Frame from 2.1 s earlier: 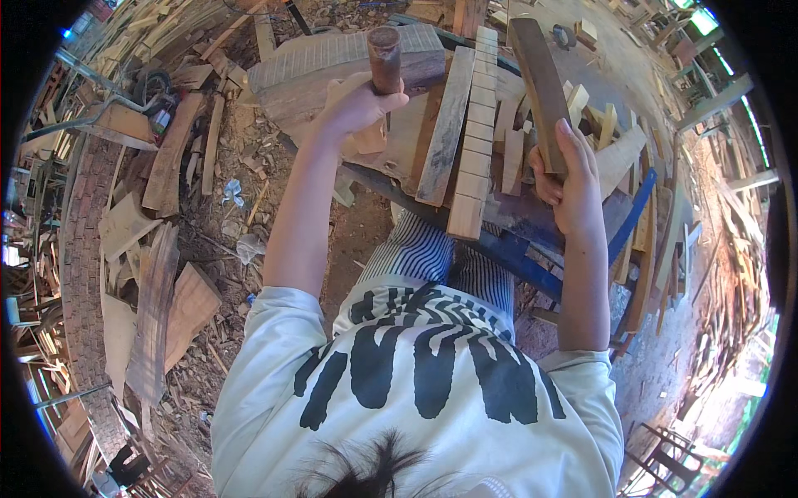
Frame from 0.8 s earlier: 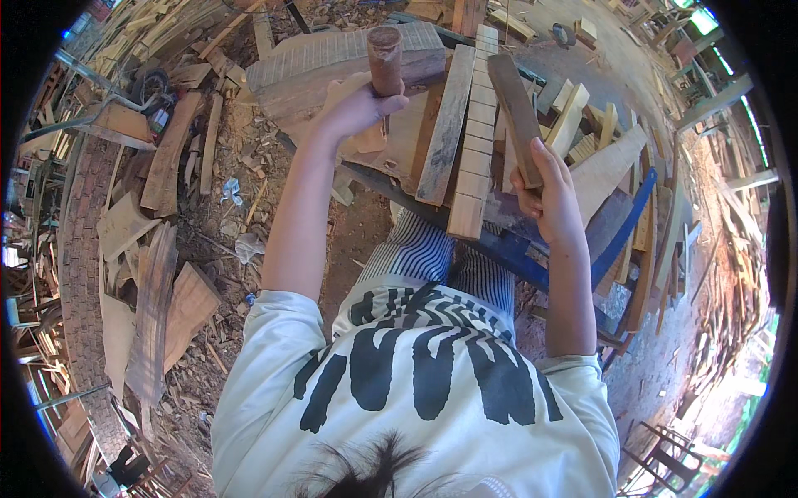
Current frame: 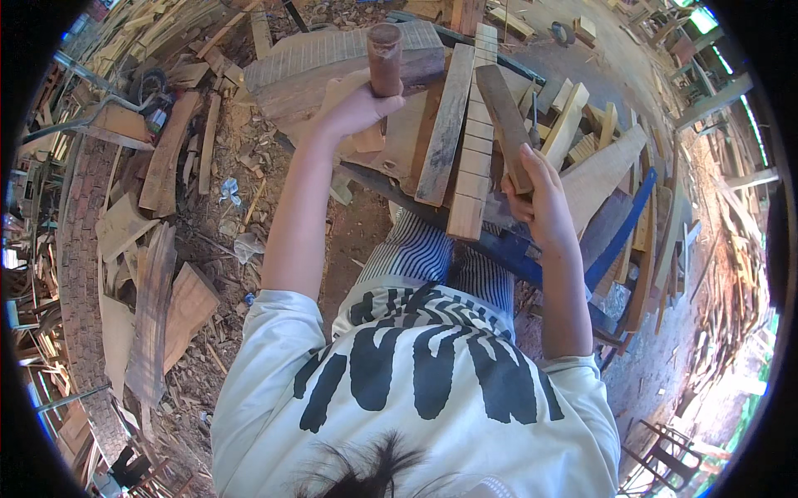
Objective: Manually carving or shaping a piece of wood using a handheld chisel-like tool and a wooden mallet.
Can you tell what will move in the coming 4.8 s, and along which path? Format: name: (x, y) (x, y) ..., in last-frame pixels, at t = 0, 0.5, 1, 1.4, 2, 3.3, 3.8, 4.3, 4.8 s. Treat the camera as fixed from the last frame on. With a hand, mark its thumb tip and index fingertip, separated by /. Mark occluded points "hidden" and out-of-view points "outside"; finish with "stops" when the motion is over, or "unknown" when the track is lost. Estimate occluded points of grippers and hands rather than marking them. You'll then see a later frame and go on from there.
wooden-handled chisel: (385, 81) (399, 92) (391, 98) (391, 96) (386, 98) (389, 89) (383, 89) (381, 85) (377, 84)
rectangular wooden block mallet: (506, 128) (645, 56) (421, 54) outside (390, 45) (405, 38) (406, 40) (407, 42) (460, 74)
right hand: (527, 144)/(513, 162) (643, 73)/(613, 54) (465, 113)/(482, 78) outside (417, 74)/(449, 42) (414, 72)/(446, 58) (435, 31)/(436, 4) (419, 75)/(437, 63) (396, 49)/(419, 20)

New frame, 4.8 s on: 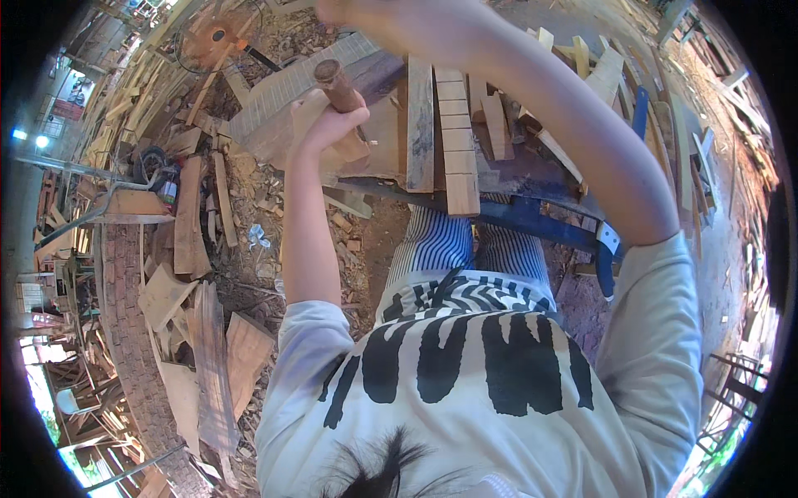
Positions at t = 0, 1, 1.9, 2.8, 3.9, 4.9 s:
wooden-handled chisel: (344, 100) (316, 112) (321, 102) (326, 105) hidden (316, 106)
rectangular wooden block mallet: (396, 65) (499, 95) (514, 155) (511, 171) (310, 105) (473, 80)
left hand: (361, 115)/(357, 110) (325, 94)/(323, 97) (339, 90)/(332, 92) (346, 96)/(340, 97) (359, 108)/(350, 98) (335, 93)/(326, 94)
right hand: (327, 68)/(342, 33) (497, 108)/(490, 112) (518, 157)/(511, 174) (514, 172)/(509, 190) (323, 114)/(352, 76) (474, 99)/(479, 98)

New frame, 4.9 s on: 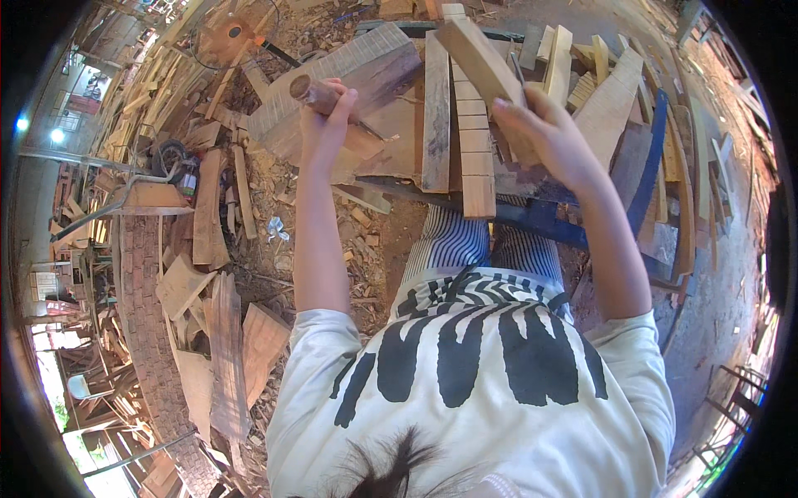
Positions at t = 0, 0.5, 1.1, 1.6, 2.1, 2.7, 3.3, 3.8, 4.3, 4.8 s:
wooden-handled chisel: (333, 106) (328, 143) (303, 218) (343, 200) (375, 195) (377, 193) stops
rectangular wooden block mallet: (489, 82) (507, 150) stops
small notched wood piece: (355, 139) (355, 139) (331, 179) (370, 154) (395, 144) (401, 145) (402, 145) (402, 144) (400, 143) (397, 136)
left hand: (352, 93)/(344, 93) (327, 122)/(320, 122) (294, 208)/(290, 208) (333, 185)/(327, 183) (368, 178)/(362, 181) (379, 175)/(370, 178) (384, 174)/(376, 179) (391, 177)/(381, 180) (392, 178)/(382, 182) (398, 181)/(392, 185)
right hand: (489, 102)/(496, 99) (497, 177)/(518, 151) (368, 154)/(368, 144) (411, 114)/(417, 93) (524, 468)/(486, 442) (512, 467)/(488, 464) (524, 468)/(486, 478) (518, 458)/(499, 461) (526, 487)/(474, 476) (502, 481)/(471, 474)

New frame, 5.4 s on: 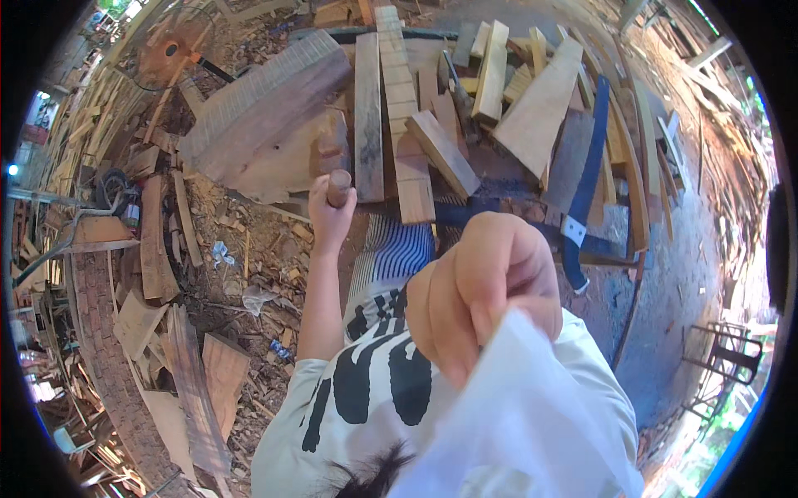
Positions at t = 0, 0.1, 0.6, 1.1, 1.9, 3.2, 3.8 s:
wooden-handled chisel: (337, 193) (337, 193) (337, 191) (338, 191) (339, 191) (481, 230) (502, 257)
small notched wood piece: (332, 142) (332, 143) (332, 144) (331, 144) (331, 144) (339, 156) (334, 189)
left hand: (351, 191)/(340, 180) (352, 193)/(341, 181) (352, 192)/(340, 181) (353, 192)/(342, 182) (354, 192)/(343, 184) (345, 185)/(317, 192) (312, 220)/(328, 210)
right hand: (512, 315)/(484, 313) (525, 339)/(471, 330) (457, 385)/(442, 379) (491, 467)/(455, 470) (439, 283)/(439, 298) (444, 241)/(455, 234) (468, 260)/(482, 255)

